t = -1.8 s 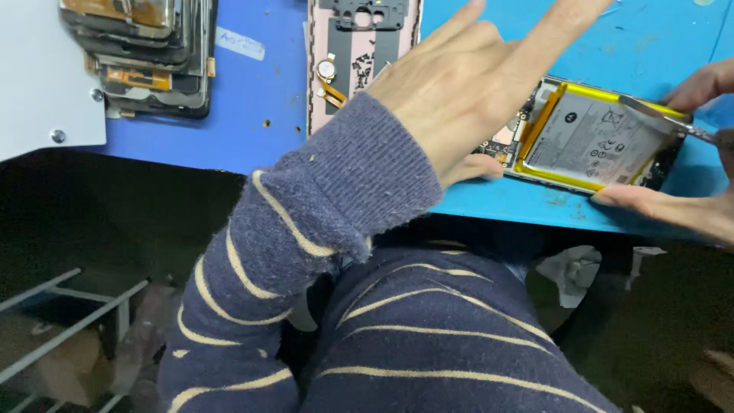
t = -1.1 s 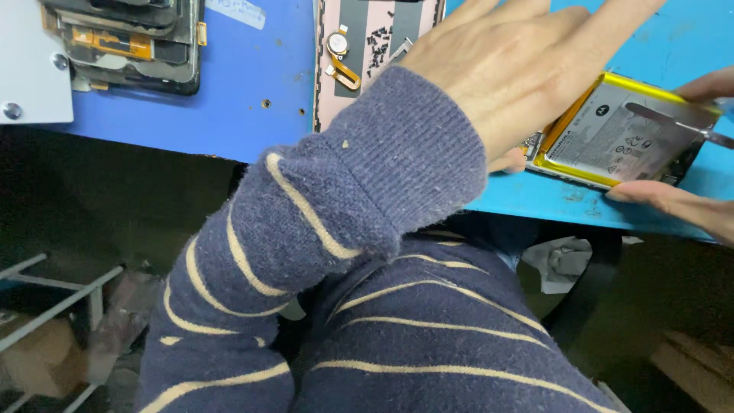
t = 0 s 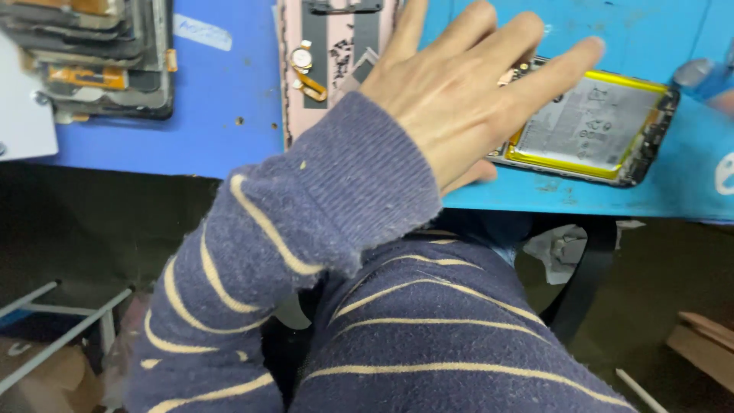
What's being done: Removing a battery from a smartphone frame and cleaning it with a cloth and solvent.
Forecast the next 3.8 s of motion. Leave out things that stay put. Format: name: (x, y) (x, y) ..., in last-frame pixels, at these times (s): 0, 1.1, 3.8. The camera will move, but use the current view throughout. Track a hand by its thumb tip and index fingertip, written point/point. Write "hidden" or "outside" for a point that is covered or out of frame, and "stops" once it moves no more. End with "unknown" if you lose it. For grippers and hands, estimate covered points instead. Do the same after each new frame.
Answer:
thin metal pry tool: hidden (671, 270) (707, 82)
left hand: (478, 162)/(587, 43) (517, 166)/(567, 46) (543, 168)/(584, 81)
right hand: (637, 135)/(696, 46) (640, 264)/(686, 266) (688, 186)/(691, 174)

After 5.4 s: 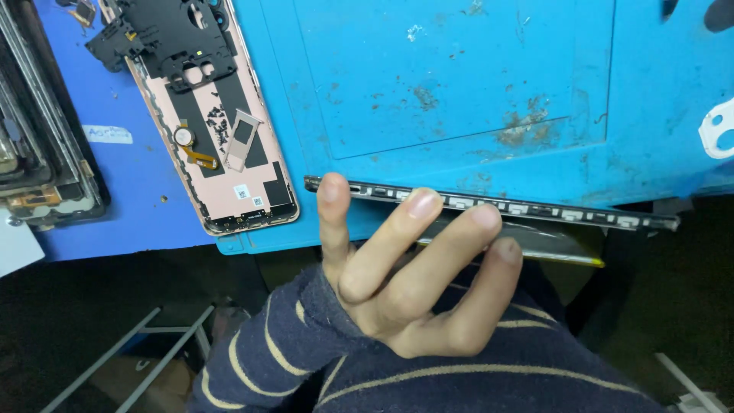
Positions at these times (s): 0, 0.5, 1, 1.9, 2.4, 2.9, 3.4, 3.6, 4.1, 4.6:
opened smartphone with yellow-edged battery: (493, 209) (485, 208) (513, 168) (605, 135) hidden hidden hidden hidden hidden hidden
left hand: (484, 244)/(511, 254) (491, 233)/(506, 250) (504, 225)/(533, 110) (615, 279)/(603, 45) unknown

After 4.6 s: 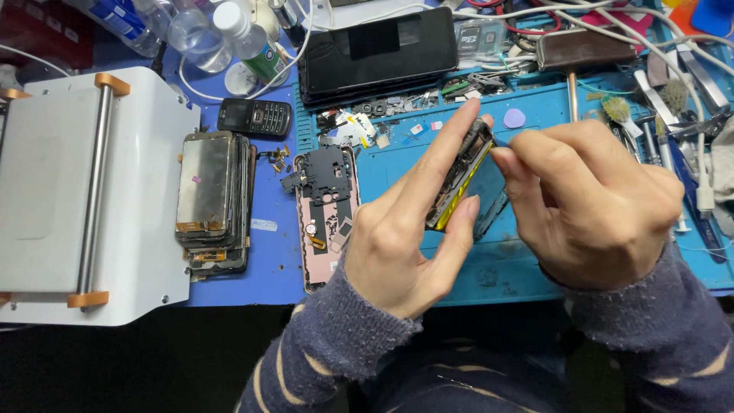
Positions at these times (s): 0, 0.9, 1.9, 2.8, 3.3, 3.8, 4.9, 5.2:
opened smartphone with yellow-edged battery: (470, 181) (452, 228) (447, 222) (440, 222) (447, 221) (443, 233) (432, 218) (433, 218)
thin blue plastic pry card: (518, 178) (488, 175) hidden (489, 223) hidden hidden hidden hidden
left hand: (471, 203)/(460, 114) (429, 186)/(473, 160) (415, 168)/(467, 158) (404, 164)/(454, 155) (418, 175)/(474, 166) (425, 188)/(477, 169) (397, 157)/(455, 140) (395, 156)/(457, 140)
right hand: (502, 148)/(516, 133) (485, 184)/(493, 176) (501, 206)/(493, 200) (502, 223)/(496, 215) (497, 185)/(498, 188) (495, 180)/(492, 182) (493, 203)/(482, 197) (489, 184)/(481, 185)

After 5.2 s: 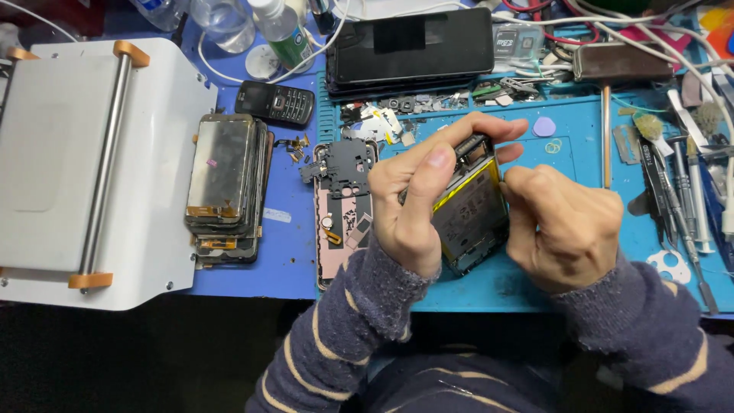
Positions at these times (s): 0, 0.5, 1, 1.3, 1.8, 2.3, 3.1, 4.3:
left hand: (439, 145)/(496, 136) (453, 156)/(504, 151) (451, 156)/(501, 148) (445, 156)/(497, 147) (428, 147)/(481, 136) (438, 149)/(496, 132) (447, 153)/(503, 137) (424, 145)/(480, 132)
right hand: (515, 185)/(510, 185) (517, 176)/(527, 164) (507, 174)/(515, 165) (510, 176)/(515, 172) (515, 211)/(510, 205) (515, 203)/(511, 195) (514, 181)/(520, 169) (516, 224)/(510, 214)

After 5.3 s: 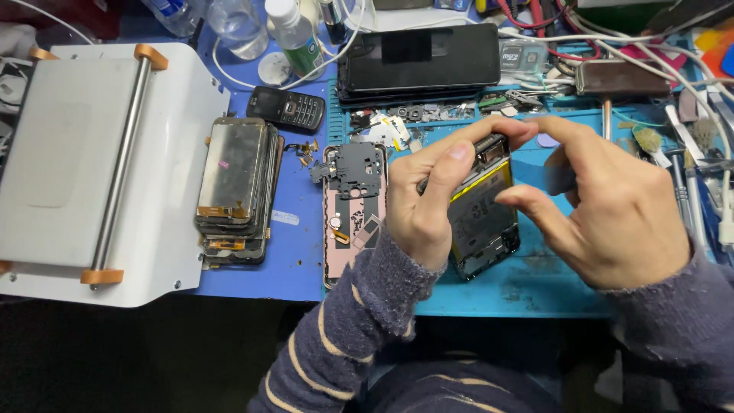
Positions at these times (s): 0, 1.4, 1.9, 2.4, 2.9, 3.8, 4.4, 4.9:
thin blue plastic pry card: (541, 174) (514, 206) (520, 191) (526, 175) (533, 158) hidden hidden hidden
left hand: (460, 144)/(512, 137) (451, 133)/(508, 128) (446, 132)/(503, 126) (455, 141)/(508, 136) (461, 144)/(512, 136) (450, 139)/(507, 128) stops
right hand: (519, 182)/(532, 142) (525, 213)/(522, 200) (519, 199)/(518, 194) (516, 163)/(521, 152) (533, 165)/(542, 157) (526, 203)/(518, 190) (518, 208)/(518, 202) (515, 199)/(517, 196)

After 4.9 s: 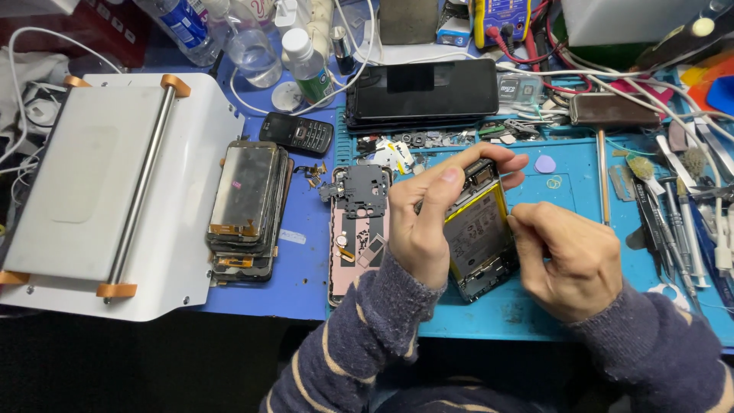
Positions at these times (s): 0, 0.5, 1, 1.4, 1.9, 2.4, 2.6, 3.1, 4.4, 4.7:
opened smartphone with yellow-edged battery: (477, 233) (470, 233) (472, 229) (473, 235) (467, 229) (467, 233) (468, 234) (469, 232) (478, 219) (500, 218)
thin blue plastic pry card: hidden hidden hidden hidden (513, 236) (512, 234) (511, 233) (509, 230) (582, 245) (582, 245)
left hand: (450, 167)/(503, 157) (444, 165)/(494, 154) (445, 167)/(495, 162) (448, 172)/(498, 167) (430, 167)/(479, 158) (438, 173)/(488, 169) (439, 173)/(490, 168) (441, 173)/(489, 168) (445, 181)/(464, 163) (475, 206)/(480, 168)
right hand: (513, 219)/(514, 216) (511, 234)/(514, 230) (510, 223)/(509, 223) (510, 221)/(512, 219) (514, 246)/(519, 244) (512, 228)/(511, 228) (507, 219)/(508, 223) (512, 237)/(520, 238) (699, 226)/(697, 211) (733, 228)/outside

